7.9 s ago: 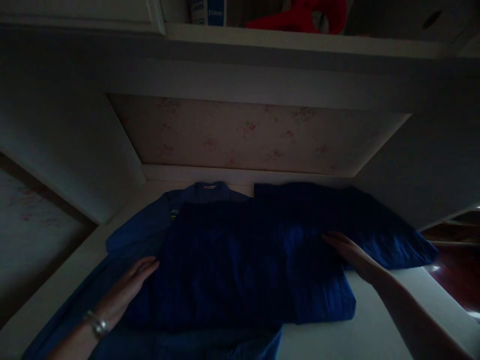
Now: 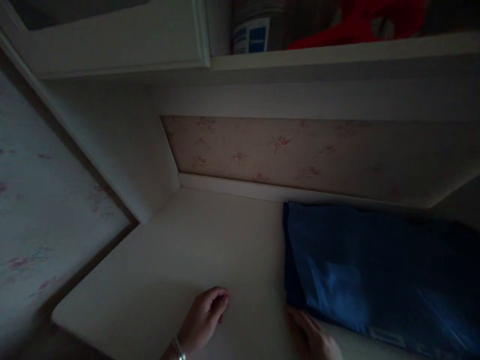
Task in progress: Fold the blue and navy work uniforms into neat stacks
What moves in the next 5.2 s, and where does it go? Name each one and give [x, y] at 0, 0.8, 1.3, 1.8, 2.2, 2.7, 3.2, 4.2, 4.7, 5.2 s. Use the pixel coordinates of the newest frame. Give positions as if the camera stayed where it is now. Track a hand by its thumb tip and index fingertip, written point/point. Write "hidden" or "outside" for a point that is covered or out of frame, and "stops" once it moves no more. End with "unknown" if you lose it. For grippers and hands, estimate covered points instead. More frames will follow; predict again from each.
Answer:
blue work shirt with thin yellow stripes: [383, 275] [383, 275] [383, 275] [383, 275] [385, 275] [312, 206] [215, 293] [191, 256] [176, 263] [183, 271]
left hand: [228, 297]/[229, 302] [222, 287]/[225, 290] [222, 287]/[225, 287] [263, 267]/[261, 268] [310, 249]/[307, 250] [213, 152]/[215, 153] [111, 277]/[104, 289] [173, 225]/[177, 218] [126, 300]/[123, 305] [165, 247]/[165, 234]

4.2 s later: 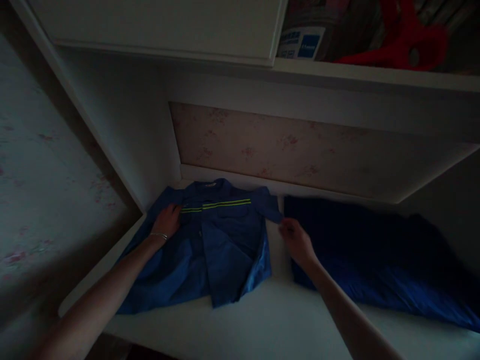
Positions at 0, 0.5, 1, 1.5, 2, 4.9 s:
blue work shirt with thin yellow stripes: [206, 245] [196, 251] [206, 258] stops
navy work shirt with wide reflective stripe: [375, 258] [375, 258] [375, 258] [375, 258] [375, 258] [363, 345]
left hand: [182, 217]/[184, 210] [150, 288]/[145, 294] [180, 237]/[176, 226] [186, 210]/[183, 203] [183, 210]/[179, 203] [278, 299]/[271, 274]
right hand: [282, 228]/[281, 221] [228, 273]/[216, 265] [234, 268]/[232, 254] [218, 275]/[224, 254] [258, 262]/[256, 246] [462, 340]/[447, 330]

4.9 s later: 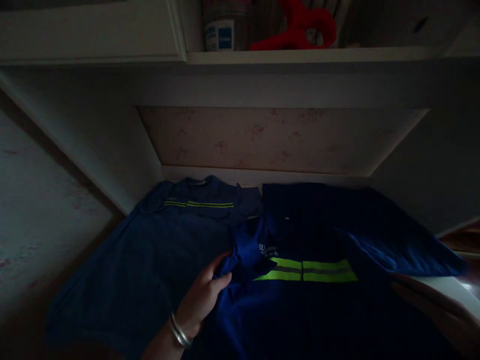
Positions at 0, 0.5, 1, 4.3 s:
navy work shirt with wide reflective stripe: [300, 295] [237, 271] [193, 254] [188, 244]

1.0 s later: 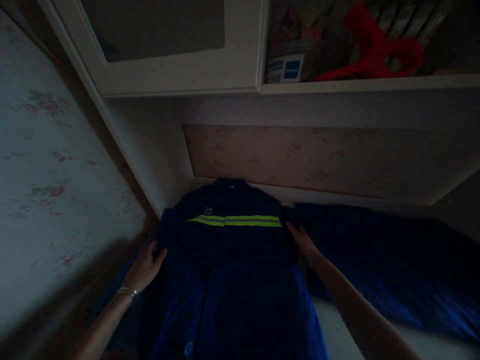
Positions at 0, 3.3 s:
navy work shirt with wide reflective stripe: [229, 275] [224, 263]
left hand: [168, 247]/[162, 242] [267, 267]/[263, 253]
right hand: [287, 226]/[290, 226] [365, 337]/[344, 331]

